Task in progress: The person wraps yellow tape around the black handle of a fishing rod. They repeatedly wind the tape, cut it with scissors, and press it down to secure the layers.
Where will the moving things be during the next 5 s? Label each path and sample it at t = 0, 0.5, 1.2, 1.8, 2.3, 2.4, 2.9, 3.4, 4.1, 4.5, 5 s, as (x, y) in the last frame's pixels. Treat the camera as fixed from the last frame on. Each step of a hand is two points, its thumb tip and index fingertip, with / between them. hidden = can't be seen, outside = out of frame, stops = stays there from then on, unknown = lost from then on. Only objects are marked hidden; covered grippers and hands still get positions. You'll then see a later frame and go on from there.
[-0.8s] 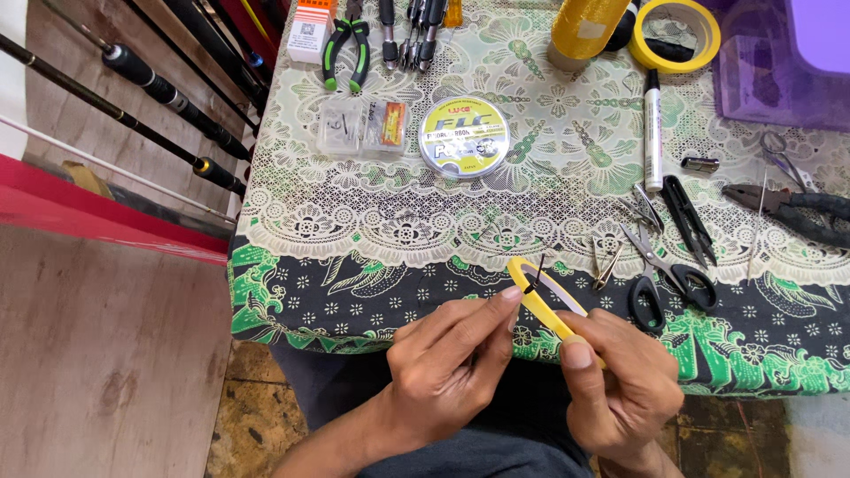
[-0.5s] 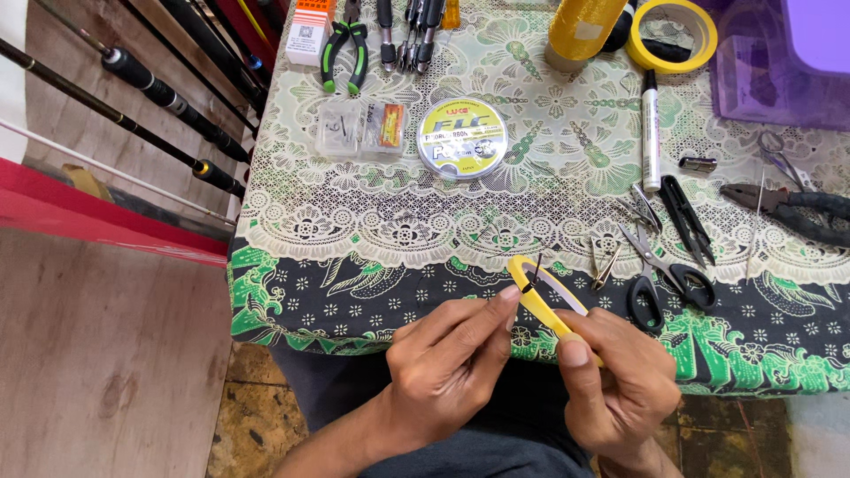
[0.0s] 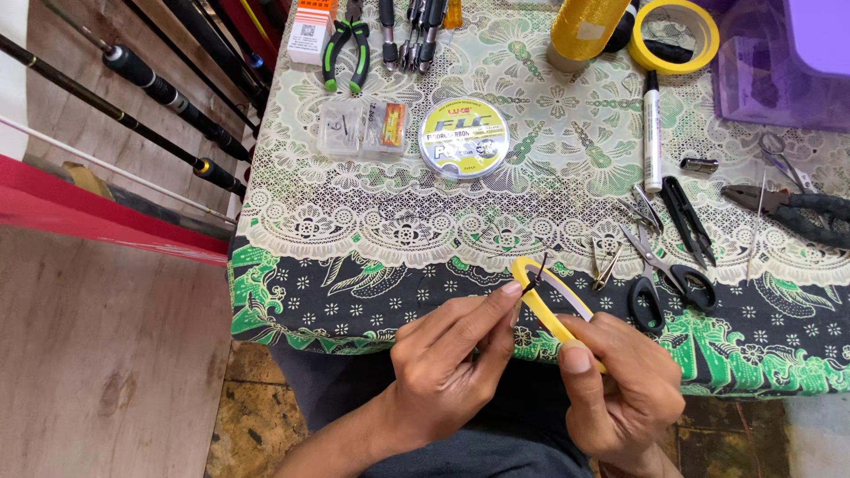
thin yellow tape roll: (556, 311) (559, 310) (571, 303) (570, 301) (569, 304) (564, 304) (565, 299) (538, 328) (527, 298) stops
thin black fishing rod section: (531, 284) (534, 283) (537, 293) (538, 307) (544, 314) (544, 319) (535, 303) (505, 290) (506, 283) stops
black thread snips: (687, 219) (687, 219) (687, 219) (687, 219) (687, 219) (687, 219) (687, 219) (687, 219) (692, 201) (596, 228) (721, 172)
left hand: (514, 308)/(511, 289) (514, 309)/(516, 290) (513, 322)/(527, 299) (525, 345)/(525, 320) (525, 334)/(533, 341) (525, 336)/(535, 343) (541, 318)/(529, 309) (519, 303)/(511, 306) (528, 296)/(519, 289) (532, 296)/(524, 293) (523, 298)/(514, 291)
right hand: (573, 348)/(554, 323) (574, 348)/(559, 320) (561, 319)/(555, 317) (557, 317)/(553, 329) (556, 323)/(552, 332) (554, 324)/(549, 336) (560, 319)/(545, 321) (695, 230)/(722, 200) (695, 227)/(672, 190) (558, 264)/(580, 219) (665, 204)/(680, 171)

